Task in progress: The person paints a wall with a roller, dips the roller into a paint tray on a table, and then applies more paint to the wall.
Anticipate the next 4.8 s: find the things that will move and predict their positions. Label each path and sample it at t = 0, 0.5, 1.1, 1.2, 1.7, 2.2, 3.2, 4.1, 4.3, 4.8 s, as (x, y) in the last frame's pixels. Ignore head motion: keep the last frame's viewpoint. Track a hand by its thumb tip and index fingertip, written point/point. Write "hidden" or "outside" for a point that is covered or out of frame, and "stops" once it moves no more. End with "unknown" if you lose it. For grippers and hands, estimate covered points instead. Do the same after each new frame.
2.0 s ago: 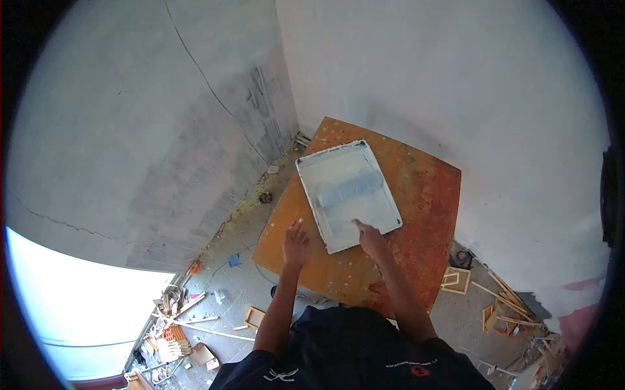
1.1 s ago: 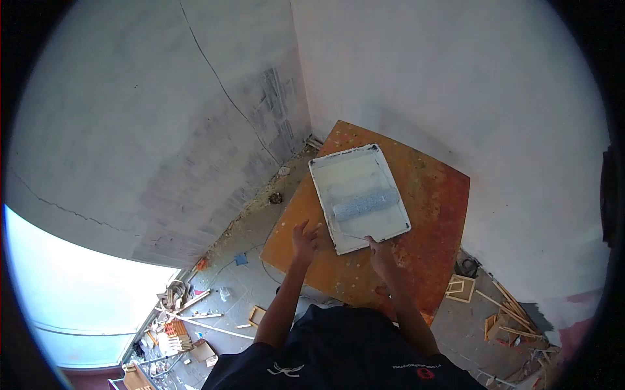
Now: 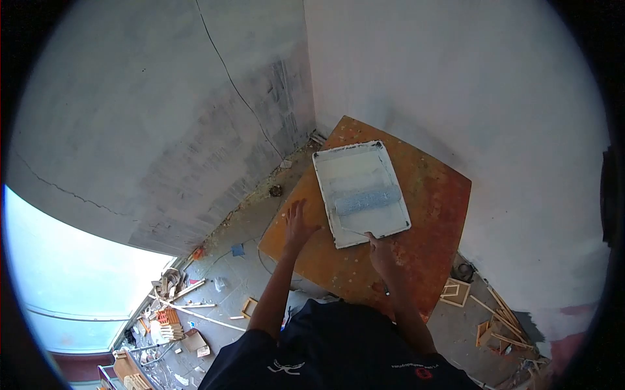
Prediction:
paint roller: (367, 201) (371, 200) (370, 202) (372, 206) (367, 195) (375, 211) (240, 165) (135, 197) (130, 194) (141, 200)
left hand: (323, 227)/(309, 199) (332, 221)/(356, 217) (318, 232)/(311, 222) (318, 236)/(311, 225) (320, 230)/(320, 224) (321, 191)/(327, 190) (229, 257)/(239, 253) (150, 252)/(156, 250) (141, 238)/(148, 234) (143, 226)/(156, 223)
right hand: (374, 246)/(369, 234) (375, 248)/(370, 237) (382, 265)/(387, 245) (385, 272)/(388, 255) (377, 255)/(377, 240) (377, 272)/(381, 258) (272, 238)/(277, 231) (150, 225)/(155, 229) (146, 219)/(152, 219) (153, 224)/(157, 222)

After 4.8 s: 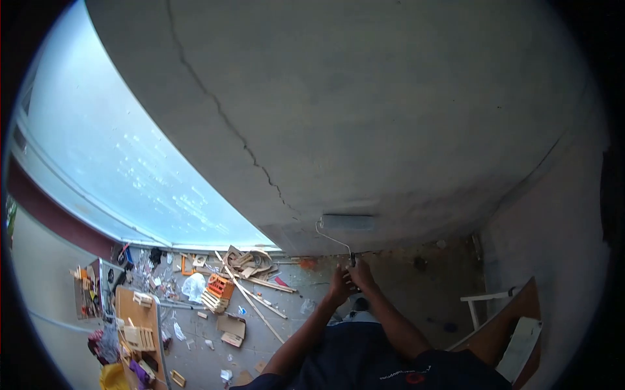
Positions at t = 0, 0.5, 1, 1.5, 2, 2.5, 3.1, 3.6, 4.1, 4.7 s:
paint roller: (349, 222) (353, 211) (362, 197) (365, 201) (367, 207) (369, 197) (376, 197) (379, 208) (386, 210) (397, 187)
left hand: (339, 265)/(354, 269) (343, 261)/(361, 268) (337, 259)/(349, 264) (335, 263)/(345, 266) (327, 256)/(334, 251) (329, 259)/(337, 255) (339, 271)/(348, 268) (348, 281)/(356, 279) (349, 271)/(357, 270) (350, 266)/(359, 267)
right hand: (349, 267)/(353, 265) (353, 263)/(358, 265) (359, 263)/(364, 265) (361, 265)/(367, 266) (364, 265)/(368, 268) (365, 262)/(369, 265) (373, 262)/(379, 263) (372, 265)/(378, 266) (382, 263)/(387, 264) (397, 257)/(401, 262)

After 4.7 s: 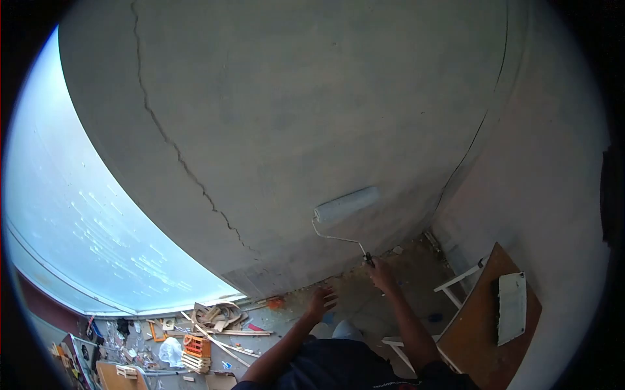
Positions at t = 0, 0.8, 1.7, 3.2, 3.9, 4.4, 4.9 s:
paint roller: (347, 205) (357, 222) (374, 209) (380, 223) (382, 214) (380, 219) (382, 211)
left hand: (324, 287)/(331, 286) (361, 274)/(365, 271) (371, 272)/(377, 271) (382, 270)/(387, 271) (381, 240)/(386, 247) (377, 242)/(380, 250) (384, 237)/(386, 246)
right hand: (365, 264)/(369, 268) (369, 262)/(371, 270) (393, 252)/(395, 251) (411, 267)/(408, 271) (401, 251)/(393, 254) (392, 265)/(392, 253) (399, 264)/(398, 255)

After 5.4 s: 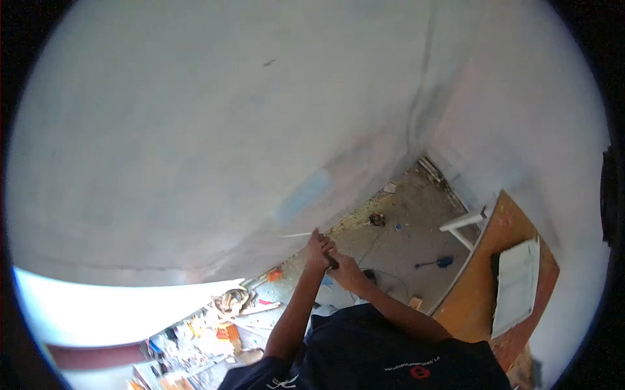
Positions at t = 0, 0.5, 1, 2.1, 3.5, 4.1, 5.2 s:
paint roller: (302, 198) (272, 239) (203, 275) (207, 273) (208, 278) (206, 278) (214, 287)
left hand: (316, 228)/(318, 241) (301, 266)/(305, 269) (229, 303)/(229, 302) (233, 302)/(235, 300) (235, 298)/(237, 296) (233, 299)/(236, 298) (239, 306)/(243, 308)
right hand: (327, 270)/(328, 255) (301, 300)/(301, 288) (224, 325)/(224, 315) (227, 325)/(228, 314) (223, 323)/(224, 312) (222, 326)/(222, 318) (235, 329)/(236, 314)

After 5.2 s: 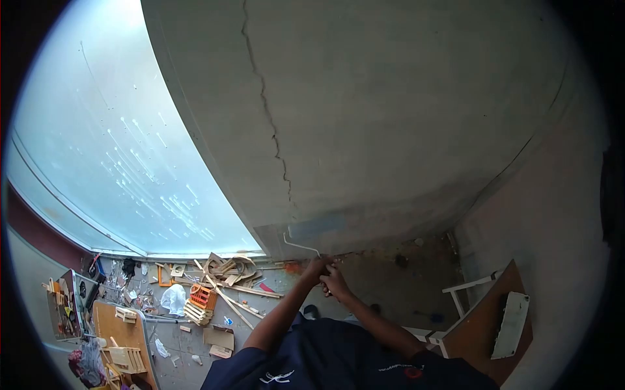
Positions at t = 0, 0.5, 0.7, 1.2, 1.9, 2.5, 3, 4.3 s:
paint roller: (316, 228) (330, 200) (333, 190) (331, 210) (340, 177) (328, 204) (321, 174) (333, 178)
left hand: (329, 258)/(332, 262) (345, 246)/(344, 244) (346, 241)/(344, 238) (341, 247)/(341, 244) (350, 238)/(352, 233) (343, 250)/(342, 245) (341, 235)/(343, 229) (342, 235)/(343, 227)
right hand: (320, 278)/(323, 265) (334, 271)/(336, 252) (334, 268)/(336, 247) (329, 268)/(328, 255) (334, 272)/(335, 255) (324, 274)/(328, 259) (322, 271)/(328, 249) (322, 272)/(333, 255)

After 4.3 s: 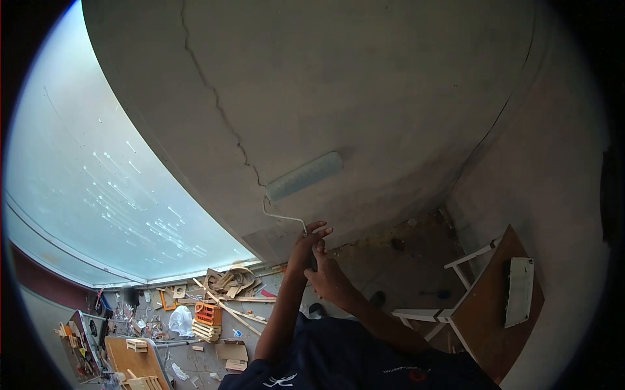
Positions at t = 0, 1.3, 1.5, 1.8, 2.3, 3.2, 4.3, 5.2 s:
paint roller: (304, 176) (292, 166) (305, 185) (323, 212) (368, 222) (493, 176) (501, 138) (497, 141)
thin black cable: (495, 120) (495, 120) (495, 120) (495, 120) (495, 120) (499, 115) (462, 123) (462, 123)
left hand: (322, 232)/(324, 223) (311, 230)/(313, 220) (321, 236)/(323, 228) (335, 258)/(338, 249) (373, 263)/(376, 260) (479, 168)/(478, 168) (517, 159)/(517, 164) (510, 167)/(508, 171)
right hand: (308, 273)/(317, 253) (299, 270)/(309, 237) (307, 269)/(316, 244) (322, 275)/(327, 259) (364, 275)/(366, 268) (504, 206)/(504, 209) (521, 163)/(517, 161) (512, 172)/(511, 168)

